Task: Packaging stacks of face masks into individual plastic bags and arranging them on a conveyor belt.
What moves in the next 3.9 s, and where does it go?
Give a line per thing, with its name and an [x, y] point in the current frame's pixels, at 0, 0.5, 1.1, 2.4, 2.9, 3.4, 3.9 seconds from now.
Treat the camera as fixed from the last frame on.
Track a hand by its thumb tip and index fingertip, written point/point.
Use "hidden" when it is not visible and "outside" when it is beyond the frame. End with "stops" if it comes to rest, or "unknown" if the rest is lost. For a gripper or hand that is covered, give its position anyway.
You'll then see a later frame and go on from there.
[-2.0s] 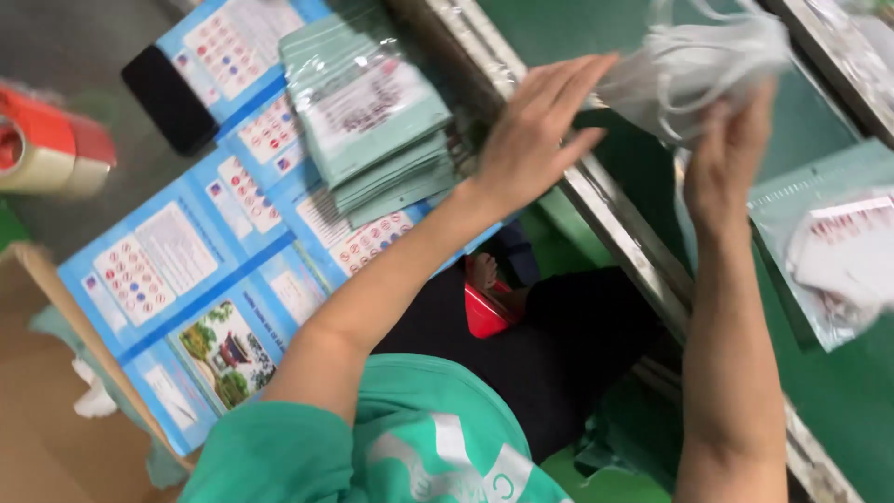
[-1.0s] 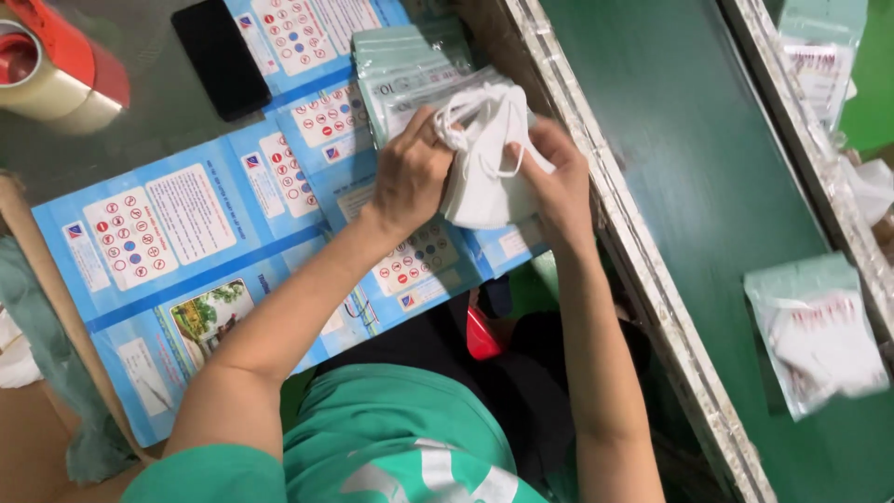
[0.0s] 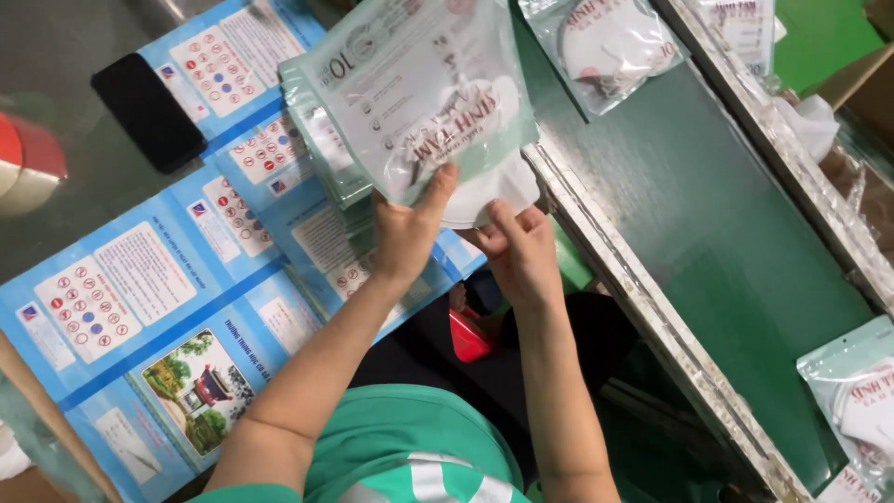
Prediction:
stack of white face masks: [482, 161] [519, 219] [580, 302] hidden hidden hidden hidden
mint-green printed plastic bag: [426, 91] [527, 212] [607, 285] hidden hidden hidden hidden
left hand: [453, 173]/[455, 158] [531, 303]/[546, 271] [528, 243]/[538, 238] [732, 391]/[790, 374] outside [710, 490]/[737, 486] outside
right hand: [509, 197]/[498, 187] [541, 254]/[561, 226] [669, 278]/[668, 281] outside outside outside outside

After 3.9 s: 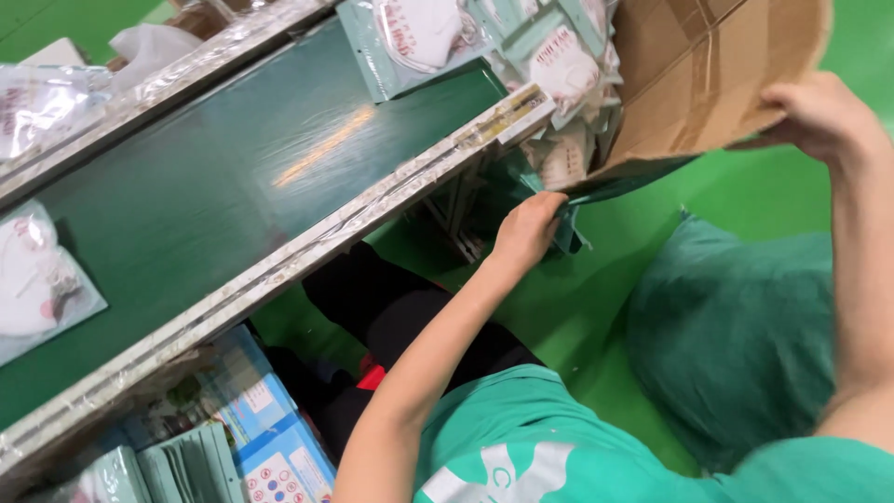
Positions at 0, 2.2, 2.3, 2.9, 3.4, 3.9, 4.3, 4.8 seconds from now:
brown cardboard sheet: [705, 77] hidden [647, 69] [647, 69] [633, 90] [681, 105] [694, 72] [676, 43]
left hand: [557, 221]/[564, 199] [415, 161]/[411, 146] [414, 159]/[410, 146] [417, 168]/[411, 153] [540, 160]/[538, 112] [465, 150]/[464, 107] [389, 137]/[386, 116] [392, 142]/[393, 125]

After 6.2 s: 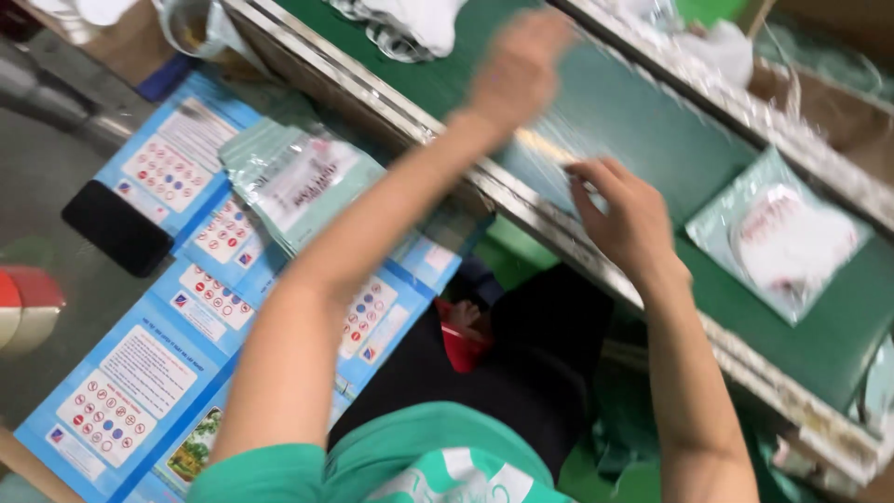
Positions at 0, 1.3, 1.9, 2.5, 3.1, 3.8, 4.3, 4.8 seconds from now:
stack of white face masks: [408, 21] [544, 120] [543, 112] [559, 119] [566, 123] [574, 125] [381, 242] [422, 226]
mint-green printed plastic bag: [304, 182] [304, 182] [304, 182] [304, 182] [304, 182] [330, 212] [319, 245] [366, 203]
left hand: [548, 69]/[571, 31] [503, 155]/[527, 100] [518, 151]/[501, 76] [539, 172]/[518, 79] [550, 157]/[535, 88] [360, 249]/[368, 240] [361, 233]/[359, 220] [418, 256]/[412, 263]
right hand: [574, 186]/[571, 169] [562, 105]/[540, 100] [524, 152]/[603, 68] [534, 158]/[610, 66] [544, 167]/[571, 97] [601, 117]/[588, 96] [403, 219]/[399, 202] [428, 227]/[436, 208]

